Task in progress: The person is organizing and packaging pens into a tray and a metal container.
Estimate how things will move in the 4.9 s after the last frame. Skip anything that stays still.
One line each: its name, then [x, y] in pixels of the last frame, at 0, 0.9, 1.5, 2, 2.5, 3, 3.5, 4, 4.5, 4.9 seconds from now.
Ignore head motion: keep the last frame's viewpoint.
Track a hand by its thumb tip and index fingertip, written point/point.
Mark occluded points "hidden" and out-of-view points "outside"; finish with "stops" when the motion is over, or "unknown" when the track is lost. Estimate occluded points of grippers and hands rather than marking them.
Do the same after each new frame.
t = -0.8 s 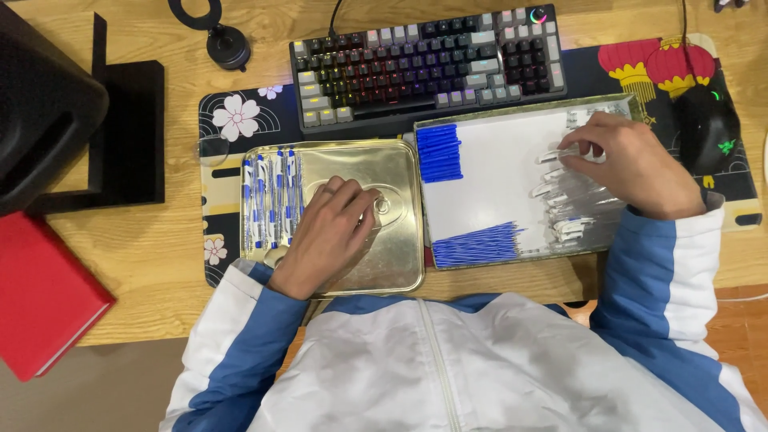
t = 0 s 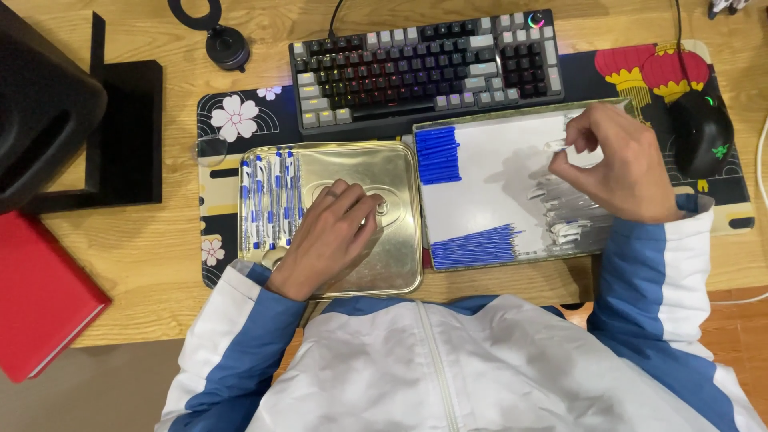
clear pen barrel with white clip: [578, 144] [451, 230] [440, 234] [441, 235] [438, 235] stops
left hand: [373, 212]/[381, 203] [388, 225]/[400, 210] [382, 233]/[403, 216] [375, 231]/[399, 216] [371, 231]/[397, 216] [373, 230]/[395, 216] [375, 231]/[395, 217] [374, 231]/[394, 217] [376, 232]/[394, 216] [384, 234]/[396, 220]
right hand: [564, 148]/[576, 145] [456, 233]/[447, 234] [508, 165]/[489, 155] [581, 132]/[578, 123] [576, 142]/[582, 145] [575, 135]/[588, 141] [574, 144]/[584, 148] [585, 143]/[599, 142] [539, 147]/[544, 137] [528, 170]/[530, 164]

